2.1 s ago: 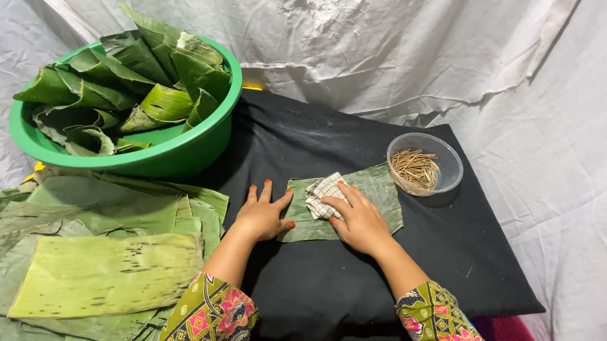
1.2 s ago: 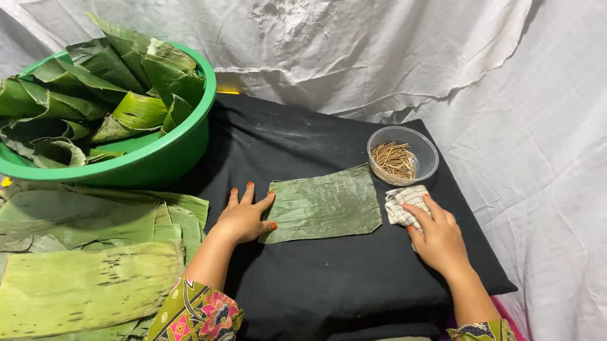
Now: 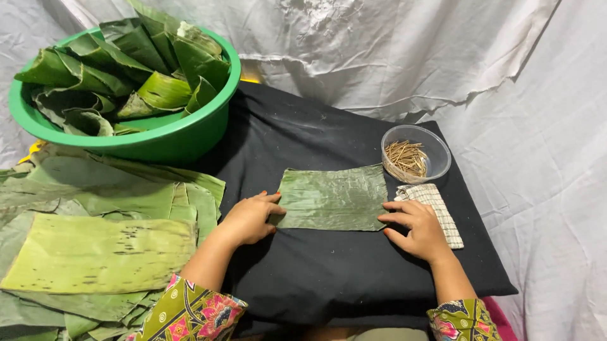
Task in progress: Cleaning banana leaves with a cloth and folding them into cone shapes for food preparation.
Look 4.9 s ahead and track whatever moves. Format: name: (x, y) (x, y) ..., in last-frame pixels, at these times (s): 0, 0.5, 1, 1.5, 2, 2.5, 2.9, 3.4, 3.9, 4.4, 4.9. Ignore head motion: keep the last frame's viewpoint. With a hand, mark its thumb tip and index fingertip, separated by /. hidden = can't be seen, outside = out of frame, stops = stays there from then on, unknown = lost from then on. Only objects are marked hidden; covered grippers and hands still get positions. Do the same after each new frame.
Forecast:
dark green banana leaf piece: (333, 199) (332, 198) (332, 192) (331, 215) (327, 211) (328, 213) (323, 206) (325, 206) (327, 205) (326, 207) (323, 202)
left hand: (272, 230)/(281, 213) (273, 216)/(278, 215) (270, 194)/(275, 191) (263, 179)/(268, 175) (265, 189)/(268, 183) (265, 191)/(266, 182) (261, 183)/(262, 175) (263, 185)/(261, 179) (272, 196)/(270, 195) (273, 202)/(270, 203) (274, 201)/(267, 208)
right hand: (382, 230)/(378, 219) (384, 223)/(381, 221) (394, 209)/(391, 210) (399, 188)/(396, 190) (376, 181)/(375, 180) (372, 189)/(378, 170) (374, 189)/(376, 172) (372, 192)/(376, 173) (379, 187)/(381, 170) (371, 189)/(373, 173) (370, 196)/(360, 183)

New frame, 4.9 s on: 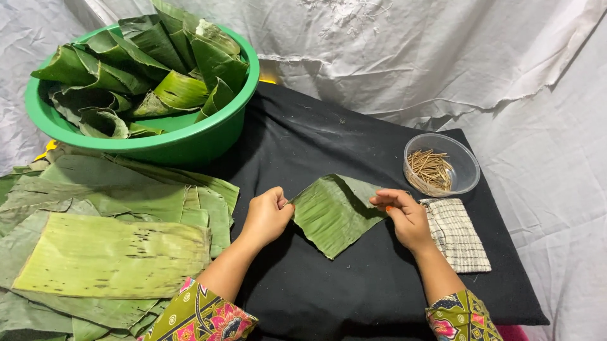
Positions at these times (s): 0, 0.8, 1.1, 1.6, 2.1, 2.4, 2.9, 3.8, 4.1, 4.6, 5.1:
dark green banana leaf piece: (337, 212) (338, 204) (338, 208) (340, 201) (340, 204) (340, 205) (341, 206) (336, 203) (334, 200) (331, 195) (333, 203)
left hand: (286, 209)/(279, 216) (297, 208)/(289, 213) (298, 213)/(296, 191) (298, 216)/(302, 201) (299, 216)/(305, 203) (300, 220)/(309, 207) (297, 215)/(307, 203) (290, 202)/(297, 197) (282, 191)/(289, 190) (303, 205)/(283, 173) (320, 240)/(317, 185)
right hand: (387, 206)/(377, 193) (366, 189)/(385, 169) (365, 195)/(386, 166) (372, 191)/(410, 161) (363, 199)/(364, 179) (366, 196)/(357, 182) (353, 198)/(356, 183) (358, 206)/(343, 197) (341, 232)/(338, 208) (348, 210)/(346, 210) (350, 211)/(361, 170)

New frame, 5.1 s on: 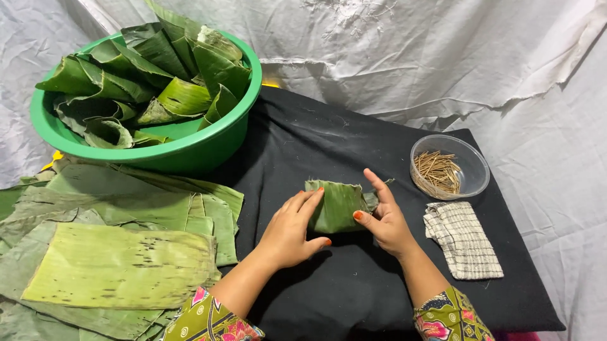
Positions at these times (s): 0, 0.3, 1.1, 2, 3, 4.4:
dark green banana leaf piece: (339, 206) (340, 215) (343, 217) (341, 224) (335, 201) (350, 207)
left hand: (326, 243)/(322, 188) (333, 254)/(326, 194) (331, 256)/(330, 223) (330, 261)/(323, 256) (328, 221)/(324, 240) (324, 233)/(327, 203)
right hand: (356, 213)/(366, 172) (354, 224)/(367, 173) (356, 224)/(366, 177) (352, 223)/(359, 187) (363, 213)/(373, 173) (351, 215)/(370, 187)

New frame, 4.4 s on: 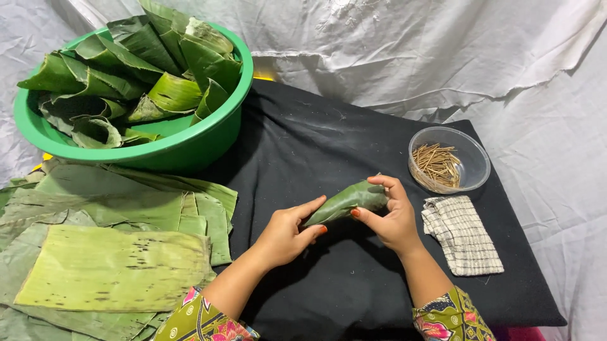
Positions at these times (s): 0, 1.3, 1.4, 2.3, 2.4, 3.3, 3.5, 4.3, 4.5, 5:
dark green banana leaf piece: (347, 203) (343, 204) (341, 199) (334, 180) (329, 180) (311, 212) (311, 215) stops
left hand: (320, 230)/(323, 200) (322, 224)/(316, 224) (322, 221)/(316, 223) (325, 228)/(318, 228) (330, 229)/(321, 230) (318, 228)/(296, 243) (318, 220)/(318, 227) (302, 207)/(308, 215) (303, 208)/(308, 214) (323, 229)/(318, 221)
right hand: (348, 212)/(366, 182) (348, 211)/(373, 171) (355, 204)/(386, 169) (331, 221)/(326, 212) (332, 220)/(325, 208) (332, 231)/(324, 213) (327, 238)/(323, 206) (326, 239)/(317, 226) (329, 235)/(319, 230) (336, 235)/(331, 236)

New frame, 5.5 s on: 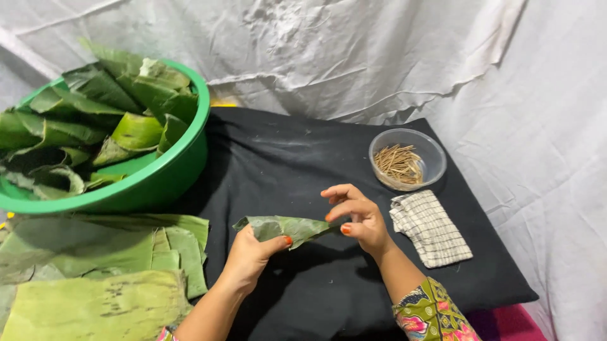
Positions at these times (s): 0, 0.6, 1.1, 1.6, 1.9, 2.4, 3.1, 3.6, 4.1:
dark green banana leaf piece: (285, 229) (360, 182) stops
left hand: (285, 242)/(284, 230) (366, 186)/(353, 182) (382, 185)/(364, 183) (381, 186)/(368, 196) (379, 184)/(368, 202) (382, 184)/(370, 193) (379, 186)/(366, 187) stops
right hand: (343, 230)/(331, 223) (429, 197)/(448, 183) (506, 209)/(522, 204) (434, 169)/(430, 168) (433, 170)/(431, 172) (425, 172)/(424, 174) (430, 166)/(427, 168) (417, 177)/(411, 178) (416, 188)/(415, 193)

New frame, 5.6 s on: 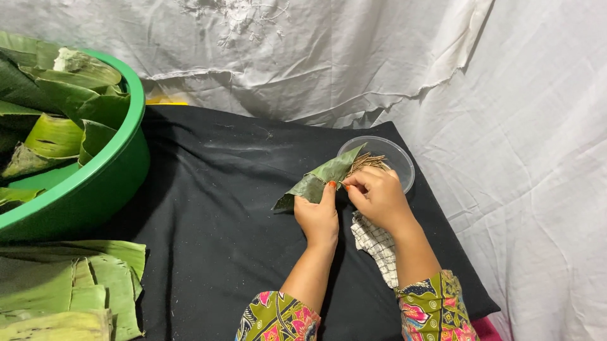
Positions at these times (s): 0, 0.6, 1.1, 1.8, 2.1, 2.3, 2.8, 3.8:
dark green banana leaf piece: (319, 180) (321, 182) (320, 180) (322, 179) (324, 180) (323, 180) (322, 179) (336, 179)
small wooden pin: (342, 183) (342, 183) (341, 183) (338, 182) (337, 183) (336, 183) (334, 181) (331, 178)
right hand: (350, 188)/(348, 189) (347, 188)/(347, 188) (351, 192)/(347, 189) (347, 186)/(342, 186) (346, 181)/(340, 185) (345, 185)/(339, 186) (347, 186)/(355, 180) (379, 161)/(376, 160)

